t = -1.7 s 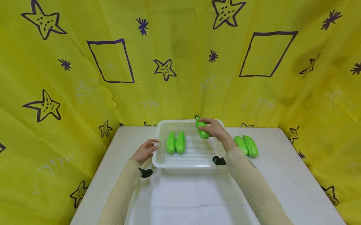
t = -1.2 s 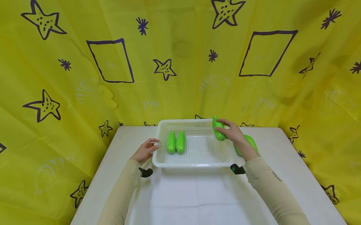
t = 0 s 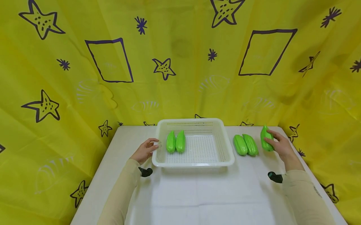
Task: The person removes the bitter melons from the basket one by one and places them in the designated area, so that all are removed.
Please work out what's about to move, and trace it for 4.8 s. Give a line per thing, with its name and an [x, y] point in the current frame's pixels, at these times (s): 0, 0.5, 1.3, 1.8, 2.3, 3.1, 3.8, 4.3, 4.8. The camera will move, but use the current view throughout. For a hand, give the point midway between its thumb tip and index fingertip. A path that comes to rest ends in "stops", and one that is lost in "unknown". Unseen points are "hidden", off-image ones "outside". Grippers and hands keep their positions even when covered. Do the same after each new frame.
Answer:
green bitter melon: [267, 139] [264, 144] [262, 145] stops

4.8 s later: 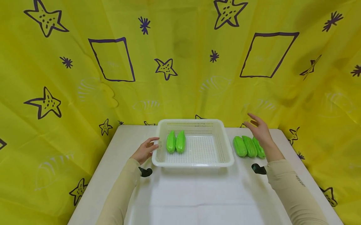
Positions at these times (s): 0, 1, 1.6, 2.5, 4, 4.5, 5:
right hand: [250, 117] [216, 113] [203, 118] [193, 126] [184, 134] [181, 136] [181, 138]

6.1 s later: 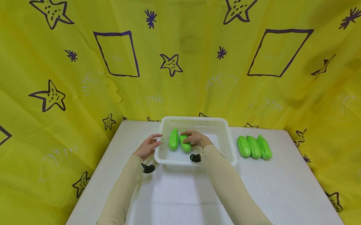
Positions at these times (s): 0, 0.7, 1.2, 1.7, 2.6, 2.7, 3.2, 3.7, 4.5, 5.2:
green bitter melon: [186, 142] [187, 140] [188, 134] [191, 128] [211, 129] [214, 129] [232, 136] [248, 147] [257, 164] [256, 172]
right hand: [184, 139] [186, 136] [187, 130] [189, 124] [210, 123] [214, 124] [232, 130] [248, 142] [256, 158] [255, 165]

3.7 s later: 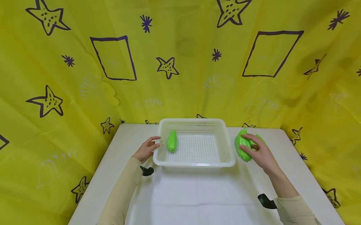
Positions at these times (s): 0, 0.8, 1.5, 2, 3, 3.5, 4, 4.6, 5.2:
green bitter melon: [244, 146] [254, 163] [254, 171] [253, 170] stops
right hand: [244, 141] [253, 157] [252, 164] [251, 164] [254, 164] [262, 157] [268, 136] [252, 125] [233, 112]

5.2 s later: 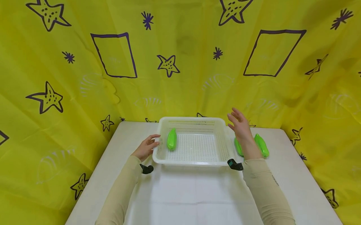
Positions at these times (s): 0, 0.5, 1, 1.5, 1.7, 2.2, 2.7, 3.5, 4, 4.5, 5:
right hand: [233, 111] [212, 110] [198, 114] [190, 115] [186, 117] [180, 122] unknown

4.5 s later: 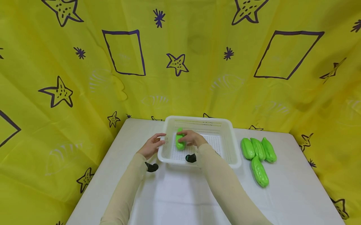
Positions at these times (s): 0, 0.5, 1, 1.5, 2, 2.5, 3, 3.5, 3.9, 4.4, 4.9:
green bitter melon: [180, 139] [183, 140] [185, 140] [187, 139] [189, 133] [193, 125] [201, 125] [214, 129] [225, 134] [246, 140] [268, 150]
right hand: [180, 138] [182, 139] [183, 138] [185, 135] [187, 129] [191, 120] [199, 121] [213, 124] [226, 128] [250, 133] [271, 143]

